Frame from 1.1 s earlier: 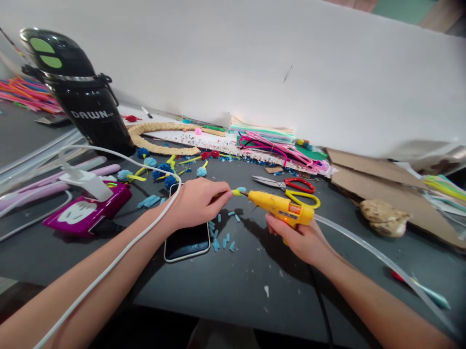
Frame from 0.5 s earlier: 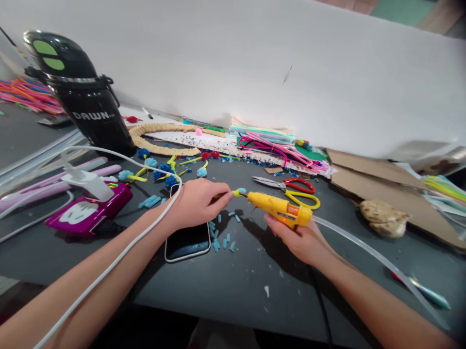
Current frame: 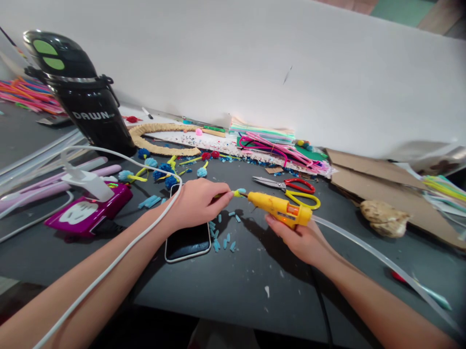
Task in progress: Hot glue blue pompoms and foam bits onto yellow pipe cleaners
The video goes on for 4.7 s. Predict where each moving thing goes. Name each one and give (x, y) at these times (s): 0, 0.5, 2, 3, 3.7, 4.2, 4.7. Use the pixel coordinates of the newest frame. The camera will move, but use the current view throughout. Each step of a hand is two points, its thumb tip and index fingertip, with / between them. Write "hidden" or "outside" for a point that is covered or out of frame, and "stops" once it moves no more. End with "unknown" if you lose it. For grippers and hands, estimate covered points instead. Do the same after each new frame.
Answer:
yellow hot glue gun: (282, 208) (283, 208) (299, 202) stops
yellow pipe cleaner with blue tip: (237, 193) (237, 193) (235, 182) (227, 169) (238, 182) (240, 180) (236, 174)
left hand: (232, 196)/(223, 204) (231, 196)/(223, 204) (228, 186)/(223, 195) (221, 172)/(221, 185) (239, 194)/(228, 201) (239, 192)/(228, 199) (230, 179)/(231, 188)
right hand: (267, 219)/(263, 222) (269, 219)/(263, 217) (301, 235)/(324, 250) (215, 205)/(215, 207) (237, 202)/(245, 198) (239, 197)/(238, 203) (246, 192)/(247, 198)

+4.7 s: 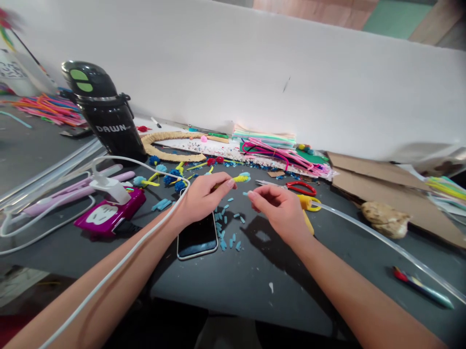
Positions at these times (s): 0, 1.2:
yellow pipe cleaner with blue tip: (240, 178) (243, 189)
left hand: (235, 182)/(235, 191) (237, 192)/(236, 197)

